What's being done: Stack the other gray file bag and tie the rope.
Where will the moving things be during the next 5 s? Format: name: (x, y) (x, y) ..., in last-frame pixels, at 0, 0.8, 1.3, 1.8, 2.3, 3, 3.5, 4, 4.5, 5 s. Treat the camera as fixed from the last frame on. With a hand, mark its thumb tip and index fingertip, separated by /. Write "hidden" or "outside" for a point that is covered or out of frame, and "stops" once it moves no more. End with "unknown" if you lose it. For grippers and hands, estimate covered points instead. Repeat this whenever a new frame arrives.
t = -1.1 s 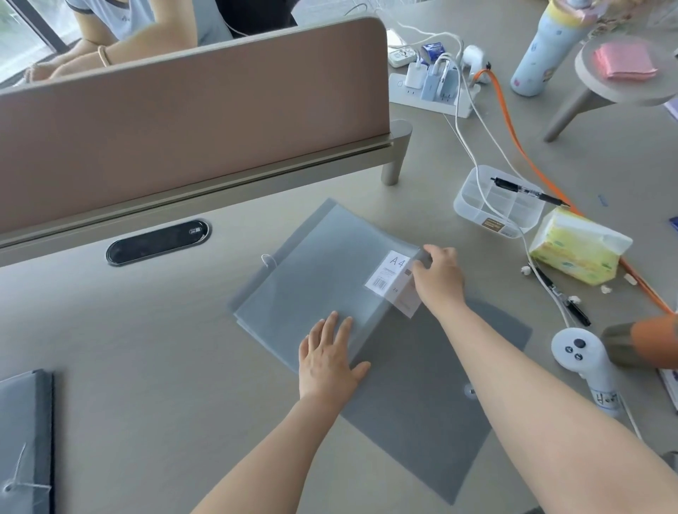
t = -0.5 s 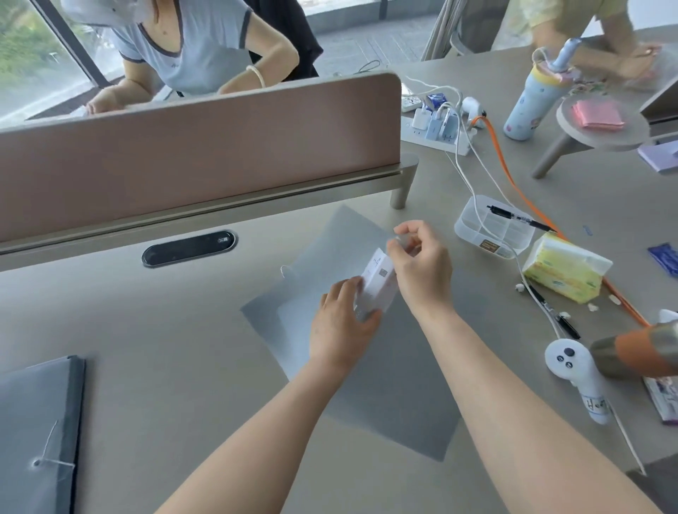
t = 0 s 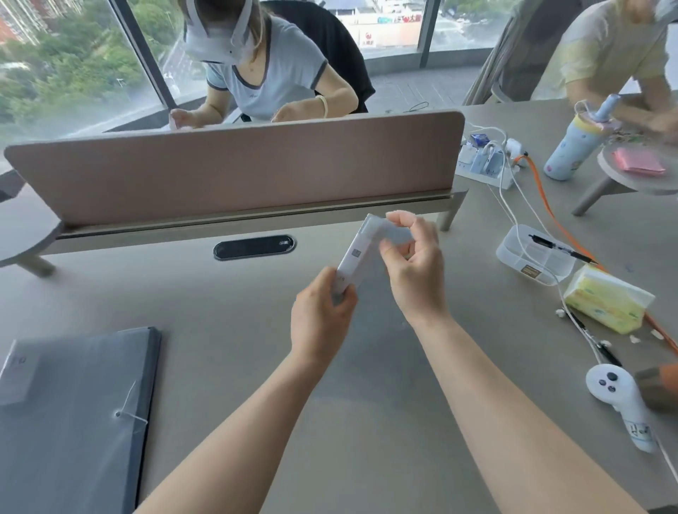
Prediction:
gray translucent file bag: (366, 307) (252, 351) (250, 409) (250, 415) stops
left hand: (346, 288)/(332, 300) (200, 314)/(207, 308) (207, 372)/(208, 369) (204, 375)/(197, 367) (262, 399)/(264, 367) (273, 411)/(274, 371) (272, 411)/(275, 371) (272, 411)/(273, 371) (272, 413)/(274, 372) (204, 403)/(189, 386)
right hand: (386, 240)/(386, 219) (314, 314)/(322, 334) (325, 405)/(318, 399) (334, 409)/(325, 415) (325, 410)/(324, 421) (300, 376)/(306, 375) (282, 391)/(279, 376) (314, 409)/(306, 405) (306, 375)/(304, 373) (330, 388)/(330, 399)

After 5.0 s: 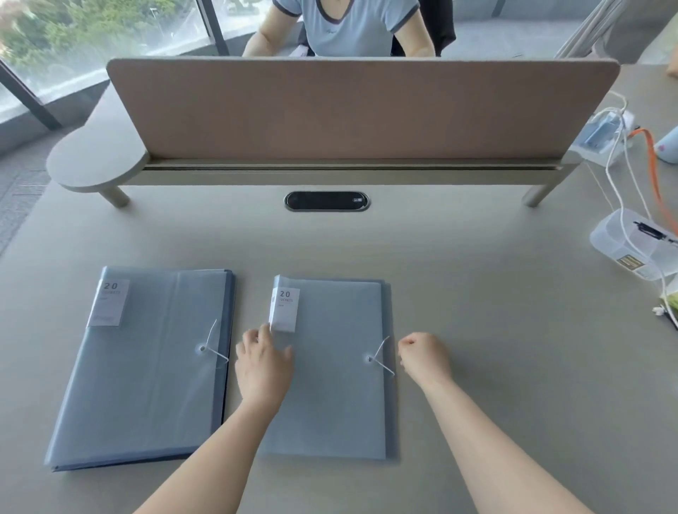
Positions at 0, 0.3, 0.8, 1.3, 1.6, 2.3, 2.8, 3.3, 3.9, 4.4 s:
gray translucent file bag: (328, 367) (330, 368) (335, 375) (275, 358) (194, 358) (148, 366) (155, 365) (216, 358) (301, 346) (304, 347)
gray file bag with dark edge: (146, 364) (146, 364) (146, 364) (146, 364) (146, 364) (146, 364) (200, 369) (252, 360) (319, 353) (319, 353)
left hand: (285, 349)/(268, 330) (290, 342)/(280, 359) (288, 339)/(281, 345) (213, 325)/(208, 326) (130, 326)/(128, 328) (83, 340)/(84, 342) (77, 336)/(99, 347) (149, 326)/(164, 335) (243, 313)/(253, 321) (250, 313)/(250, 331)
right hand: (408, 352)/(406, 362) (398, 354)/(396, 358) (402, 359)/(405, 358) (343, 336)/(338, 332) (273, 337)/(266, 333) (222, 348)/(221, 346) (238, 347)/(249, 342) (289, 347)/(305, 340) (362, 334)/(369, 321) (366, 335)/(372, 322)

